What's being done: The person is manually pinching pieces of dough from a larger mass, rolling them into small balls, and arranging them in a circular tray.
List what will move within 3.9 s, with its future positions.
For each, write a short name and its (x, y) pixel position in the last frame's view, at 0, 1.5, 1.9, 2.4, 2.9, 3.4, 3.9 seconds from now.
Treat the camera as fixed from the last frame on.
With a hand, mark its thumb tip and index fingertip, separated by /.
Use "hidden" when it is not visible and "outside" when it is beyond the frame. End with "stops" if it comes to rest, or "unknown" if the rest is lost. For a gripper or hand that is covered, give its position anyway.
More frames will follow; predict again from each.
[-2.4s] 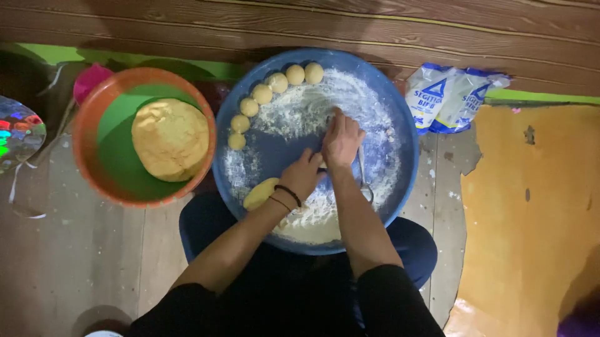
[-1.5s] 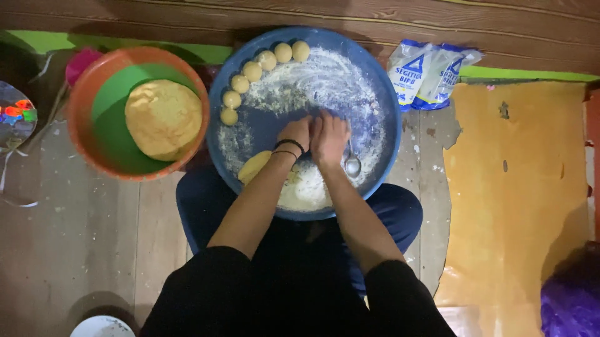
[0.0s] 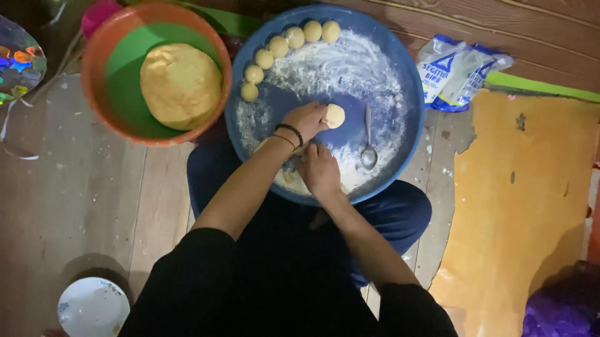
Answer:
left hand: (329, 126)/(319, 120) (318, 118)/(328, 102) (333, 108)/(322, 116) (321, 114)/(321, 111) (326, 126)/(323, 112) (327, 131)/(325, 124) (335, 118)/(321, 110)
right hand: (297, 163)/(308, 153) (340, 135)/(336, 108) (344, 132)/(336, 110) (334, 95)/(338, 89) (340, 87)/(348, 64) (357, 89)/(356, 84) (351, 116)/(350, 107)

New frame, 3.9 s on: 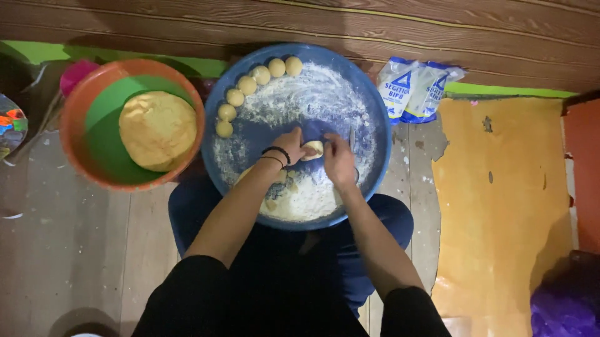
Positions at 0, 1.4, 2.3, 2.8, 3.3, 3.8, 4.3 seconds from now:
left hand: (314, 149)/(300, 142) (309, 154)/(304, 156) (308, 161)/(308, 148) (315, 159)/(308, 147) (315, 154)/(305, 152) (310, 142)/(312, 134) (315, 161)/(311, 148)
right hand: (328, 146)/(325, 137) (331, 118)/(332, 105) (319, 121)/(320, 113) (323, 106)/(325, 101) (336, 117)/(332, 113) (330, 123)/(328, 117) (323, 110)/(326, 112)

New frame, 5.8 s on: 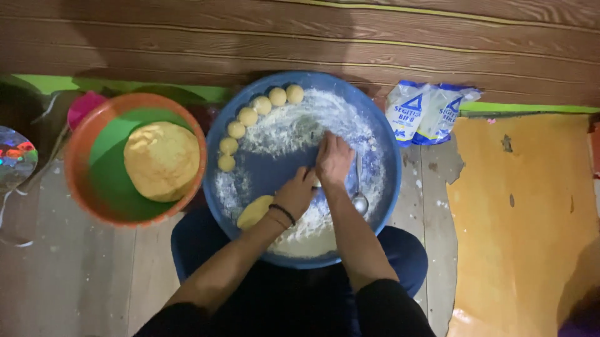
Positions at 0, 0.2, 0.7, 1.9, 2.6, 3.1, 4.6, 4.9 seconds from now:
small yellow dough piece: (317, 182) (320, 174) (315, 180) (314, 164) (308, 193) (295, 178) (247, 188) (251, 173)
left hand: (316, 191)/(314, 175) (313, 176)/(313, 168) (311, 171)/(307, 168) (303, 150)/(306, 165) (305, 182)/(307, 220) (325, 175)/(317, 180) (239, 159)/(250, 158) (240, 156)/(250, 150)
right hand: (322, 137)/(324, 132) (328, 133)/(330, 127) (328, 160)/(325, 156) (324, 163)/(321, 161) (320, 189)/(317, 172) (325, 201)/(316, 196) (275, 206)/(272, 185) (294, 192)/(292, 179)

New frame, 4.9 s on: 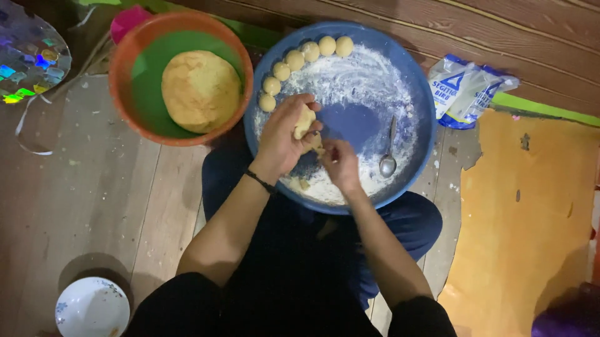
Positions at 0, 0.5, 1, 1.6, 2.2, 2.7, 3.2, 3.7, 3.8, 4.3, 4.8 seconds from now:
small yellow dough piece: (304, 122) (301, 135) (335, 140) (298, 124) (339, 126) (354, 137) (348, 127) (339, 134) (341, 132) (348, 127) (359, 130)
left hand: (298, 102)/(306, 99) (299, 104)/(309, 127) (332, 119)/(338, 118) (304, 108)/(304, 98) (343, 132)/(356, 100) (353, 131)/(353, 124) (349, 131)/(342, 125) (343, 139)/(339, 134) (342, 136)/(337, 134) (340, 138)/(331, 128) (357, 140)/(357, 134)
right hand: (325, 156)/(326, 143) (317, 157)/(319, 149) (340, 142)/(349, 131) (309, 157)/(312, 154) (341, 142)/(345, 123) (350, 150)/(360, 132) (369, 117)/(367, 111) (354, 99)/(356, 97) (352, 96)/(354, 92) (382, 85)/(392, 76) (391, 131)/(386, 123)

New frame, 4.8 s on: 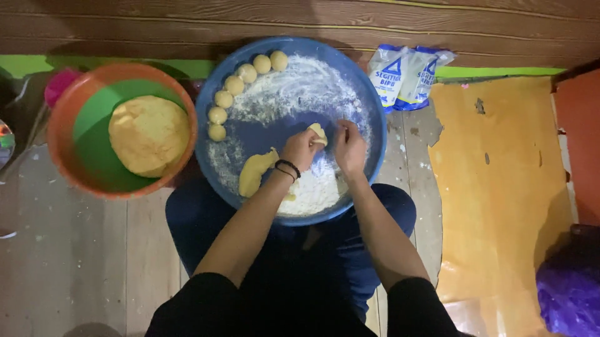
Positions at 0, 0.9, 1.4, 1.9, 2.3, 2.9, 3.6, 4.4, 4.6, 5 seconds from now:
small yellow dough piece: (318, 135) (313, 135) (309, 151) (305, 146) (301, 141) (304, 144) (305, 139) (305, 131) (315, 134) (297, 137)
left hand: (318, 145)/(318, 139) (307, 145)/(307, 135) (305, 155)/(302, 155) (296, 134)/(294, 133) (299, 150)/(296, 142) (306, 153)/(302, 151) (293, 146)/(291, 137) (298, 116)/(299, 132) (309, 120)/(303, 118) (324, 139)/(309, 115)
right hand: (346, 130)/(340, 123) (320, 97)/(319, 78) (336, 118)/(336, 107) (304, 123)/(305, 110) (308, 108)/(307, 88) (328, 101)/(325, 96) (297, 110)/(298, 99) (312, 123)/(308, 124) (332, 123)/(322, 132) (297, 157)/(302, 132)

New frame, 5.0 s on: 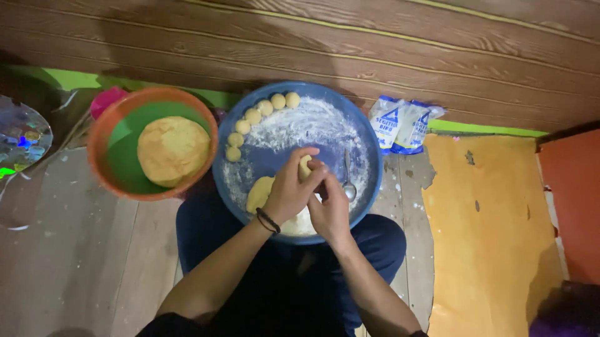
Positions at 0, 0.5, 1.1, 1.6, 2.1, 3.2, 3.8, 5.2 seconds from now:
small yellow dough piece: (306, 168) (308, 167) (333, 183) (306, 190) (303, 168) (279, 207) (323, 172) hidden
left hand: (328, 171)/(317, 151) (307, 147)/(314, 154) (349, 189)/(353, 159) (309, 161)/(319, 159) (293, 134)/(310, 166) (277, 178)/(285, 199) (292, 146)/(319, 150) (279, 143)/(298, 148)
right hand: (303, 185)/(311, 164) (306, 174)/(323, 157) (350, 168)/(324, 156) (299, 195)/(304, 175) (315, 178)/(322, 151) (282, 235)/(281, 189) (309, 156)/(310, 168) (282, 193)/(284, 159)

